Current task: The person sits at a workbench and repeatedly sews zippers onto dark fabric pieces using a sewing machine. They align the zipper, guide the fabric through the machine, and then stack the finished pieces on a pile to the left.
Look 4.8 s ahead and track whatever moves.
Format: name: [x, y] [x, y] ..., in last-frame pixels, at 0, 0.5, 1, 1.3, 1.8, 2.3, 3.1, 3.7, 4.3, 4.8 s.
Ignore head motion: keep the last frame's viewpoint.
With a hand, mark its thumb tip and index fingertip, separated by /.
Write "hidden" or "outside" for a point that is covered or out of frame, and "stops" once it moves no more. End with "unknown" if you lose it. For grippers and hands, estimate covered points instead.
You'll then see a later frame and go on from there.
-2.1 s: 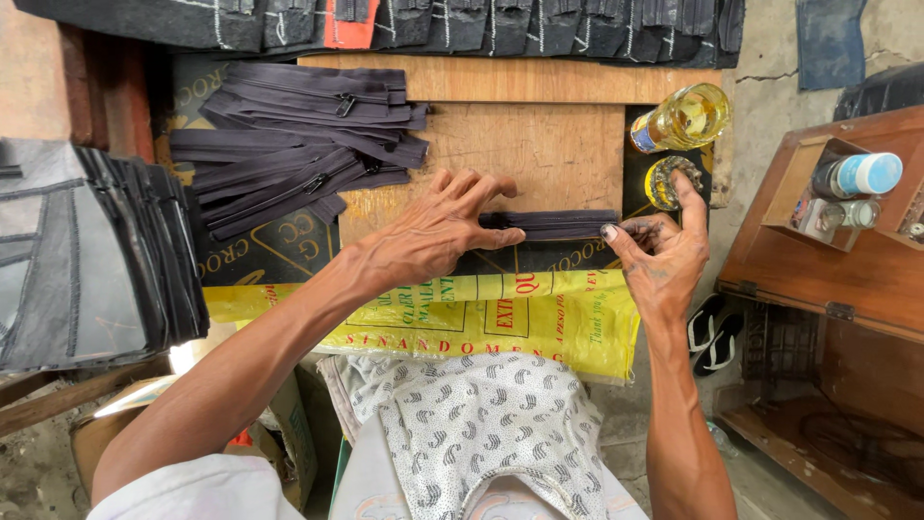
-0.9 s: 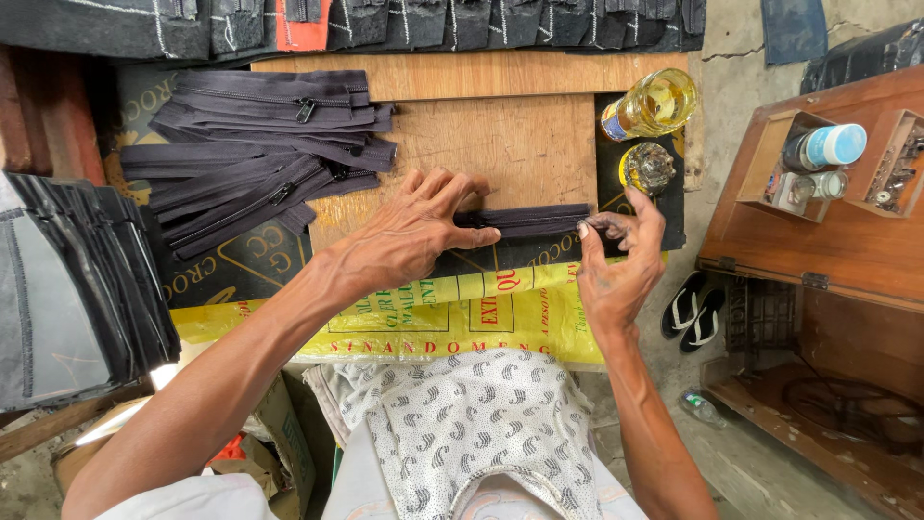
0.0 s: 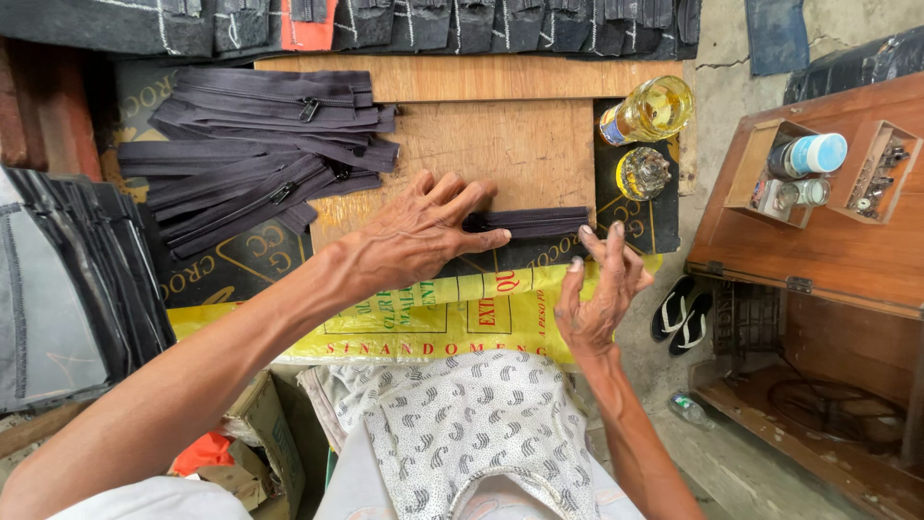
left hand: [448, 249]/[508, 237] [446, 246]/[507, 235] [438, 243]/[503, 235] [438, 242]/[504, 234] [443, 245]/[504, 235] [450, 235]/[494, 169] [442, 238]/[480, 165] [425, 193]/[428, 121] stops
right hand: [580, 256]/[627, 218] [618, 253]/[600, 227] [681, 159]/[643, 119] [711, 142]/[677, 108] [715, 177]/[683, 152] [563, 300]/[590, 237] [541, 309]/[579, 227] [499, 322]/[507, 237] [480, 324]/[462, 246] [479, 317]/[450, 244]

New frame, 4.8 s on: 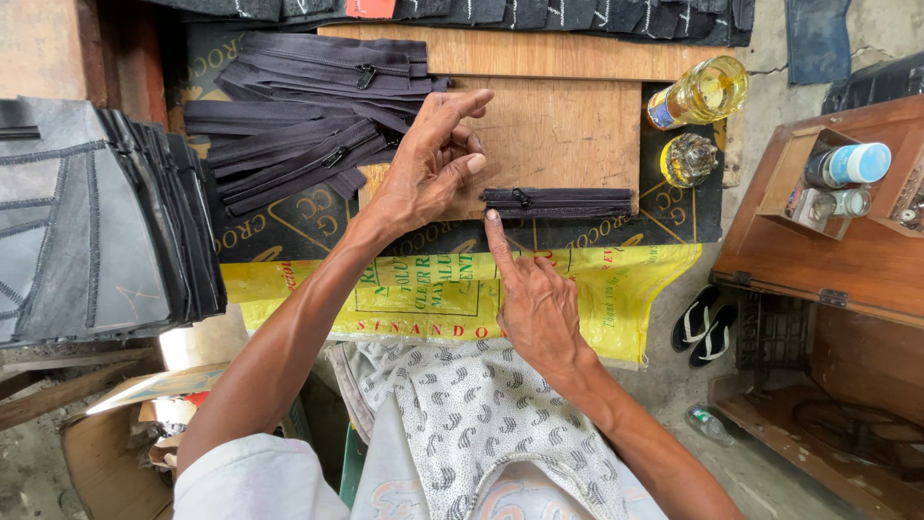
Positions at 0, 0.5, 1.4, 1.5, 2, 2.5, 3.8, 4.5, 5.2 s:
left hand: [480, 163]/[491, 93] [480, 180]/[502, 110] [481, 172]/[502, 115] [481, 171]/[502, 114] [480, 168]/[501, 114] [486, 174]/[504, 116] [496, 181]/[511, 127] [480, 160]/[500, 118] [480, 162]/[498, 114]
right hand: [517, 293]/[497, 214] [513, 291]/[500, 212] [737, 177]/[707, 144] [765, 147]/[736, 120] [713, 192]/[682, 179] [647, 238]/[630, 202] [646, 262]/[630, 207] [594, 273]/[578, 216] [514, 293]/[495, 214]

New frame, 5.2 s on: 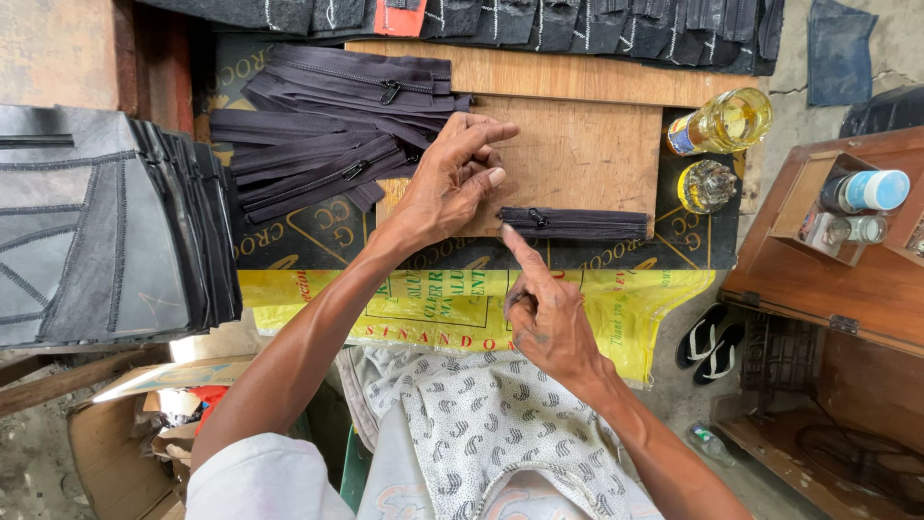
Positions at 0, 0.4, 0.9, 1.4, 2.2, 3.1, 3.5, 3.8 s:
dark zipper: [573, 224] [573, 224] [574, 219] [573, 218] [584, 220] [593, 222] [634, 158] outside
left hand: [496, 174]/[517, 129] [500, 181]/[518, 141] [503, 205]/[513, 193] [515, 221]/[543, 210] [530, 226]/[539, 209] [546, 226]/[549, 215] [486, 167]/[519, 131] [472, 187]/[491, 162]
right hand: [524, 305]/[509, 227] [506, 332]/[504, 232] [564, 228]/[588, 155] [578, 225]/[630, 147] [555, 229]/[627, 137] [554, 224]/[627, 122] [630, 139]/[763, 29] outside

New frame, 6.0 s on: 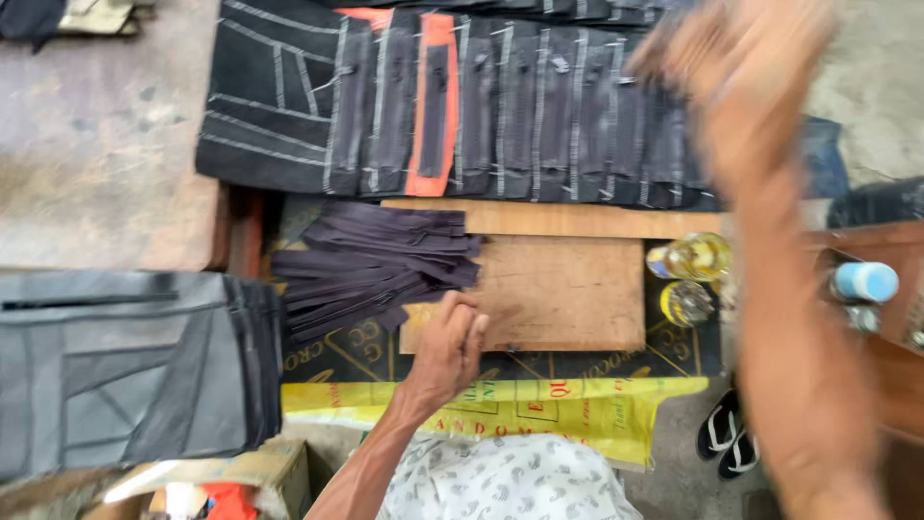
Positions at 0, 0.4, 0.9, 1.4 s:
glass jar of yellow glue: [690, 257] [690, 257] [663, 264] [585, 341]
glue-crusted yellow lid: [686, 302] [686, 302] [734, 301] [664, 331]
left hand: [482, 319]/[475, 323] [627, 298]/[641, 233] [682, 296]/[693, 244] [625, 370]/[640, 302]
right hand: [645, 4]/outside [687, 310]/[771, 281] [738, 321]/[793, 279] [693, 383]/[738, 265]

